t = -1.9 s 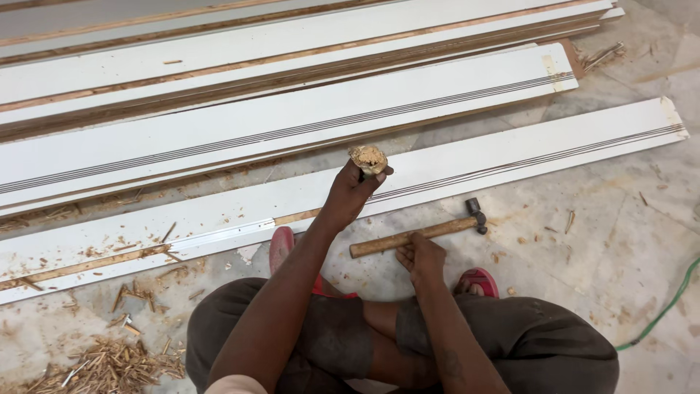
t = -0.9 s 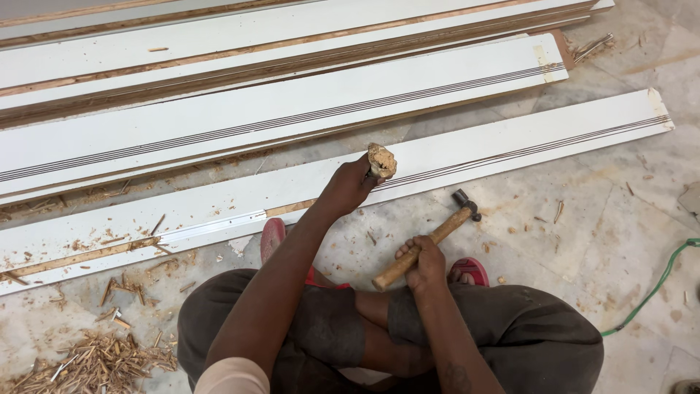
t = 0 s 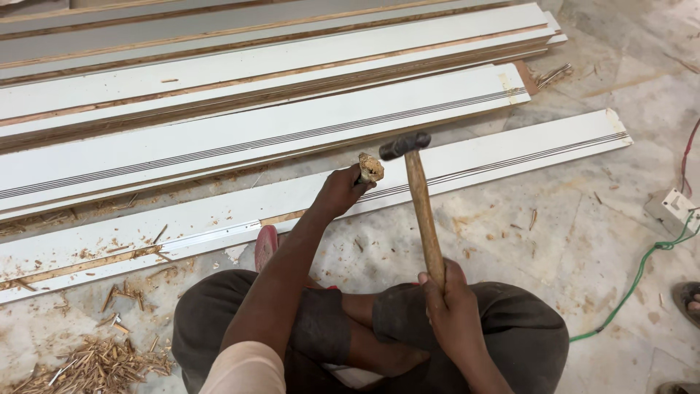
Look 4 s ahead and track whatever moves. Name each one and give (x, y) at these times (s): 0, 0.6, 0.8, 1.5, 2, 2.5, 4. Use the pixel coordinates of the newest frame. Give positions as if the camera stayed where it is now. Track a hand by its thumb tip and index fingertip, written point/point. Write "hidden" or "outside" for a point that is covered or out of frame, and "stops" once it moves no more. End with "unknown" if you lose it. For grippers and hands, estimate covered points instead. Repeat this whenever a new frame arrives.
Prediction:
ball-peen hammer with wooden handle: (423, 213) (434, 209) (654, 185) (493, 180) (500, 194) (509, 202) (446, 223)
right hand: (422, 277)/(428, 269) (444, 260)/(444, 253) (555, 242)/(562, 231) (462, 248)/(474, 243) (463, 255)/(467, 252) (480, 256)/(480, 248) (435, 262)/(434, 260)

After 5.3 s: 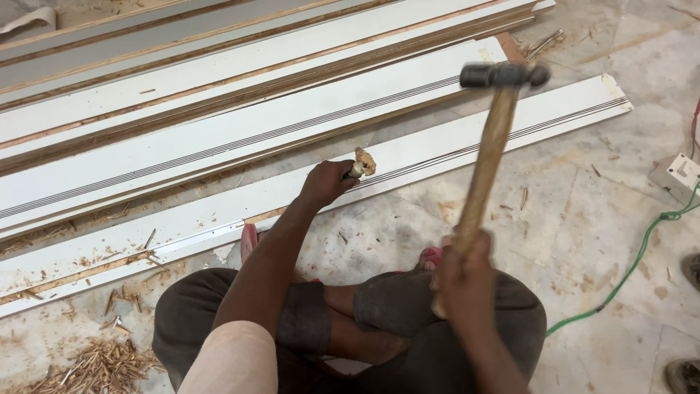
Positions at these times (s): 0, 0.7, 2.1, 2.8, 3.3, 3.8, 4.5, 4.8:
ball-peen hammer with wooden handle: (485, 175) (429, 213) (399, 224) (410, 219) (414, 220) (411, 220) (413, 216) (418, 203)
chisel with green collar and mushroomed wooden handle: (355, 169) (356, 170) (346, 176) (323, 185) (347, 166) stops
left hand: (358, 183)/(352, 176) (356, 185)/(351, 177) (347, 188)/(342, 181) (319, 195)/(316, 192) (357, 176)/(348, 169) (358, 176)/(351, 168) stops
right hand: (440, 247)/(448, 240) (422, 255)/(424, 251) (398, 259)/(402, 258) (402, 253)/(401, 256) (403, 248)/(403, 249) (400, 246)/(401, 248) (401, 249)/(404, 247) (410, 260)/(420, 249)

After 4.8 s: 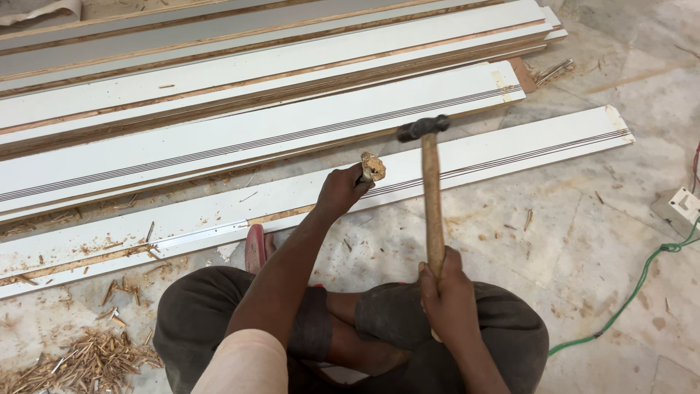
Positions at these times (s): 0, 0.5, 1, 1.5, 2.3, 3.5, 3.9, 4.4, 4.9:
ball-peen hammer with wooden handle: (433, 213) (644, 174) (582, 145) (577, 174) (517, 195) (458, 221) (472, 191) (440, 230) (432, 233)
chisel with green collar and mushroomed wooden handle: (365, 173) (367, 172) (374, 174) (379, 174) (381, 179) (361, 174) (367, 182) (377, 179) (374, 181)
left hand: (373, 184)/(368, 173) (374, 184)/(368, 172) (377, 187)/(369, 179) (378, 188)/(372, 181) (376, 192)/(373, 186) (369, 186)/(358, 182) (370, 192)/(367, 180) (375, 191)/(369, 186) (371, 193)/(366, 188)
right hand: (422, 269)/(432, 258) (519, 256)/(536, 246) (498, 243)/(509, 237) (489, 250)/(491, 245) (478, 249)/(480, 244) (443, 258)/(444, 252) (436, 261)/(446, 253) (435, 267)/(442, 264) (431, 267)/(433, 268)

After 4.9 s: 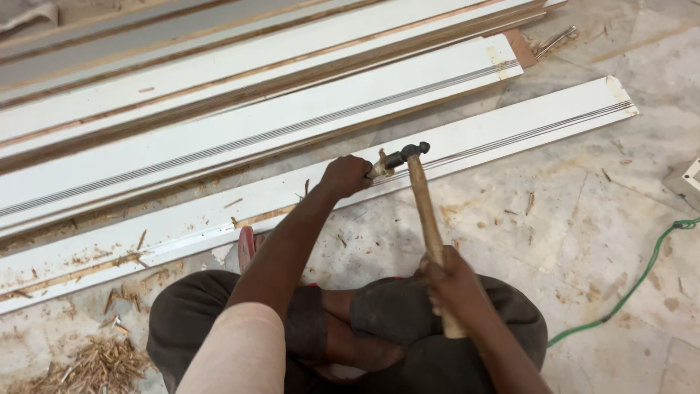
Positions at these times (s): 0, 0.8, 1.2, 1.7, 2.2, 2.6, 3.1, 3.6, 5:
ball-peen hammer with wooden handle: (429, 224) (427, 233) (487, 206) (486, 199) (444, 215) (415, 236) (445, 221) (446, 218) (407, 224)
chisel with green collar and mushroomed wooden handle: (372, 171) (364, 181) (358, 161) (366, 166) (363, 167) (359, 184) (339, 171) (345, 175) (346, 178)
left hand: (369, 183)/(364, 178) (360, 193)/(355, 185) (362, 180)/(353, 174) (369, 181)/(360, 174) (367, 182)/(360, 174) (356, 195)/(351, 186) (342, 188)/(333, 181) (349, 189)/(338, 183) (346, 192)/(339, 185)
right hand: (428, 259)/(431, 260) (426, 261)/(429, 263) (463, 245)/(463, 241) (462, 252)/(462, 242) (437, 257)/(439, 253) (412, 265)/(415, 266) (433, 254)/(434, 255) (436, 255)/(436, 252) (392, 263)/(397, 262)

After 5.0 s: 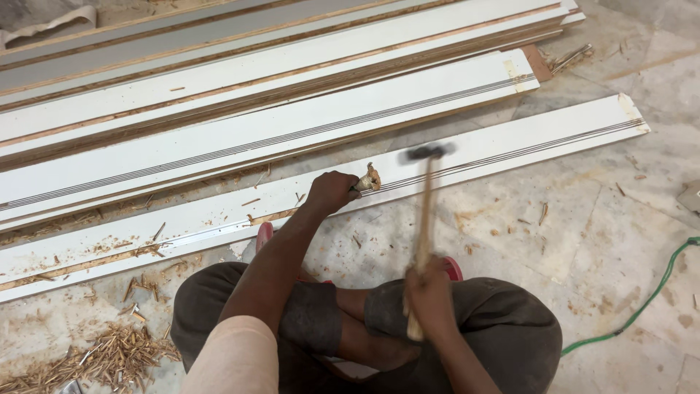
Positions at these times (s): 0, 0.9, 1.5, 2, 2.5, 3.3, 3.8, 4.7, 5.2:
ball-peen hammer with wooden handle: (424, 228) (422, 239) (409, 250) (392, 246) (397, 248) (396, 287) (503, 311) (439, 295) (440, 302)
chisel with green collar and mushroomed wooden handle: (361, 183) (307, 181) (316, 188) (330, 204) (327, 202) (262, 208) (192, 211) (313, 209) (308, 206)
left hand: (361, 196)/(354, 190) (307, 191)/(301, 185) (320, 198)/(314, 192) (326, 214)/(327, 201) (329, 210)/(326, 191) (274, 203)/(277, 190) (219, 207)/(211, 193) (341, 222)/(340, 187) (336, 229)/(328, 174)
right hand: (409, 266)/(414, 265) (408, 270)/(408, 268) (399, 276)/(399, 275) (383, 273)/(388, 280) (390, 272)/(394, 275) (395, 311)/(394, 311) (446, 381)/(461, 343) (424, 349)/(429, 334) (426, 355)/(432, 340)

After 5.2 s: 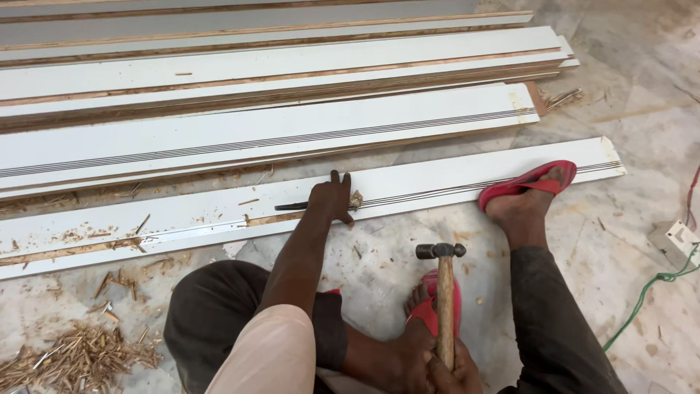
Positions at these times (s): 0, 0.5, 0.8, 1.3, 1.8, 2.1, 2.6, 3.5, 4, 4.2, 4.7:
ball-peen hammer with wooden handle: (445, 306) (435, 309) (430, 273) (459, 258) (520, 273) (534, 273) (498, 244) (600, 314) (503, 278) (463, 277) (419, 260)
chisel with green collar and mushroomed wooden handle: (323, 204) (293, 212) (360, 222) (424, 198) (467, 268) (483, 254) (443, 235) (533, 282) (450, 263) (416, 265) (376, 266)
long white laminated board with partly chiseled groove: (246, 211) (246, 211) (246, 211) (246, 211) (246, 211) (246, 211) (246, 211) (199, 238) (213, 253) (229, 241) (230, 234)
left hand: (349, 228)/(344, 173) (323, 226)/(323, 195) (384, 232)/(411, 220) (464, 238)/(512, 255) (424, 251)/(437, 230) (412, 278)/(420, 247) (223, 293)/(184, 271) (271, 236)/(261, 227) (239, 255)/(233, 233) (212, 234)/(203, 209) (381, 278)/(396, 253)
right hand: (430, 358)/(435, 343) (423, 343)/(434, 316) (402, 289)/(413, 260) (428, 268)/(436, 250) (485, 282)/(487, 279) (501, 277)/(503, 273) (469, 258)/(467, 252) (572, 321)/(563, 308) (478, 292)/(474, 281) (437, 288)/(438, 277) (388, 280)/(396, 272)

